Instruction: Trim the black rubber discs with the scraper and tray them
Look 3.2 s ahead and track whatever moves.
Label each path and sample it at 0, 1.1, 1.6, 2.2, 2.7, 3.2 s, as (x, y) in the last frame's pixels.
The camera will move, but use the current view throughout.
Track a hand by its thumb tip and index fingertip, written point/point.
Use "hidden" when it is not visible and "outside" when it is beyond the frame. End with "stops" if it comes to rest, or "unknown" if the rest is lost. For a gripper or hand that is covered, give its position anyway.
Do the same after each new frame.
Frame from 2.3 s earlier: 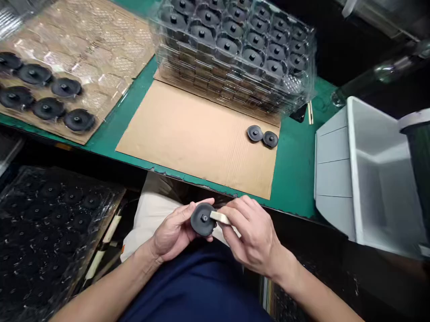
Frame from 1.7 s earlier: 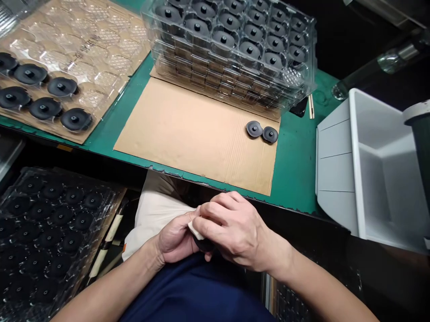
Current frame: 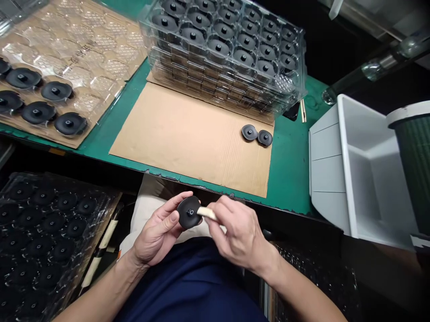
cream scraper: (208, 213) (208, 210) (194, 222) (197, 214) (204, 207) (213, 235)
black rubber disc: (189, 213) (195, 215) (191, 232) (191, 207) (189, 220) (199, 216)
left hand: (180, 210)/(188, 193) (186, 208)/(195, 196) (190, 210)/(199, 225) (190, 225)/(184, 193) (179, 224)/(186, 190) (192, 219)/(196, 197)
right hand: (211, 220)/(210, 225) (211, 214)/(210, 215) (201, 225)/(197, 220) (198, 220)/(196, 225) (205, 208)/(205, 208) (208, 221)/(206, 227)

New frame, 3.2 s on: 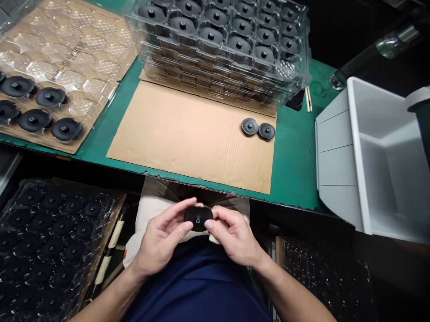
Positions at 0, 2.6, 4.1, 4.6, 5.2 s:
black rubber disc: (198, 218) (72, 105) stops
left hand: (191, 222)/(194, 199) (158, 142)/(166, 143) unknown
right hand: (207, 223)/(206, 229) (233, 178)/(232, 186) unknown

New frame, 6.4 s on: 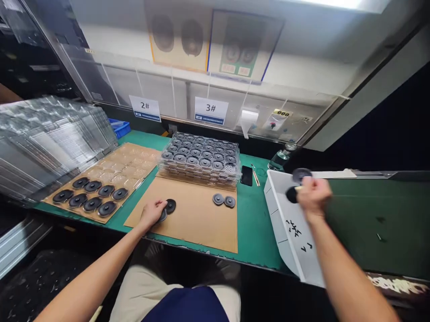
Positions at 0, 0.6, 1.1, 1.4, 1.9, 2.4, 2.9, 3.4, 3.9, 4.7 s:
cream scraper: (298, 189) (204, 200) (205, 216) (183, 271) (198, 261) (186, 254) (179, 267) (178, 268) (180, 256) (181, 257)
black rubber disc: (162, 215) (167, 220) (160, 235) (174, 254) (179, 253) (172, 256) (168, 264) (167, 265) (167, 269) (167, 260)
black rubber disc: (170, 206) (178, 211) stops
black rubber disc: (302, 176) (207, 191) (205, 198) stops
black rubber disc: (292, 194) (197, 204) (193, 207) stops
left hand: (168, 202)/(165, 205) (175, 205)/(173, 204) (163, 216)/(166, 220) (176, 238)/(177, 237) (175, 262)/(181, 236) (170, 267)/(173, 237) (159, 266)/(173, 244) (161, 247)/(174, 245) (162, 250)/(176, 249) (161, 247)/(174, 242)
right hand: (306, 174)/(303, 180) (203, 191)/(207, 190) (201, 207)/(202, 211) (180, 249)/(183, 265) (200, 236)/(195, 251) (188, 261)/(180, 257) (183, 265)/(182, 274) (179, 266)/(182, 276) (180, 262)/(182, 269) (182, 259)/(184, 268)

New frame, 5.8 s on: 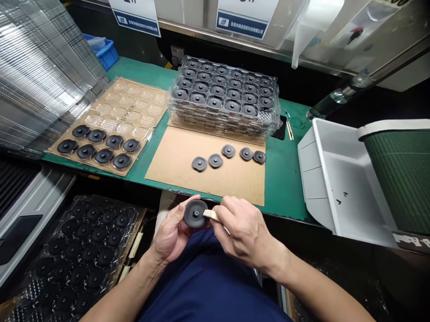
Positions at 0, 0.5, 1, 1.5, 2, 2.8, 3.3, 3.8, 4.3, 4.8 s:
cream scraper: (211, 215) (191, 231) (203, 225) (208, 225) (212, 210) (190, 216) (203, 216) (219, 204) (223, 239) hidden
black rubber disc: (196, 214) (201, 239) (193, 211) (195, 215) (198, 215) (192, 227) (186, 209) (190, 212) (203, 221) (207, 216)
left hand: (186, 202)/(198, 198) (199, 212)/(208, 214) (186, 217)/(187, 193) (185, 213)/(192, 196) (189, 210)/(196, 196) (187, 209)/(198, 206) (188, 222)/(177, 192) (179, 220)/(183, 194) (195, 227)/(198, 201) (198, 226)/(208, 210)
right hand: (216, 216)/(219, 222) (202, 229)/(202, 224) (210, 221)/(215, 229) (215, 221)/(219, 228) (217, 214)/(221, 220) (201, 220)/(203, 218) (203, 218)/(204, 226) (219, 201)/(213, 197) (212, 217)/(217, 237) (210, 215)/(224, 229)

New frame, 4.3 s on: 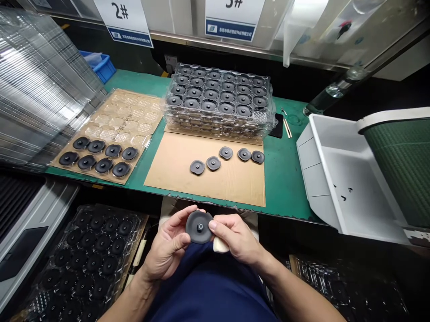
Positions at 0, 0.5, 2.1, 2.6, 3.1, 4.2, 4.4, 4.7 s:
cream scraper: (220, 244) hidden hidden hidden (232, 181) (214, 205) stops
black rubber disc: (200, 226) (204, 221) outside (28, 316) hidden hidden hidden hidden
black rubber disc: (197, 167) (197, 167) (197, 167) (197, 167) (197, 167) (202, 212) (204, 215) (195, 215)
left hand: (191, 233)/(195, 206) (196, 232)/(204, 215) outside (26, 312)/(15, 317) (123, 233)/(130, 228) (200, 204)/(199, 211) (202, 223)/(199, 201) (195, 228)/(192, 199)
right hand: (209, 222)/(216, 242) (208, 219)/(223, 233) unknown

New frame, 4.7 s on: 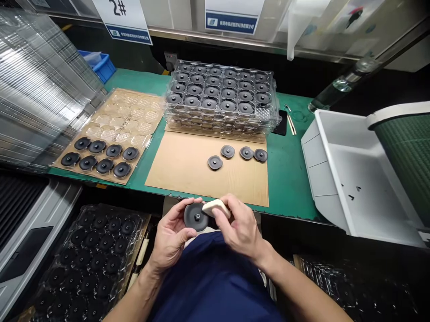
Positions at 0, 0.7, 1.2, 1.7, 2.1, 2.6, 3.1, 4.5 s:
cream scraper: (216, 207) (214, 223) (208, 225) (213, 219) (199, 230) (202, 219) (207, 219) (185, 221)
black rubber disc: (196, 216) (195, 230) (196, 227) (200, 230) (203, 238) (204, 233) (201, 229) (188, 210)
left hand: (196, 230)/(193, 200) (183, 232)/(195, 207) (185, 210)/(199, 206) (193, 212)/(209, 214) (198, 210)/(215, 221) (195, 210)/(209, 215) (191, 209)/(208, 211) (181, 227)/(177, 198)
right hand: (214, 213)/(216, 218) (217, 230)/(222, 239) (213, 230)/(219, 235) (215, 224)/(218, 229) (213, 230)/(208, 226) (210, 221)/(210, 218) (212, 222)/(216, 224) (188, 228)/(196, 238)

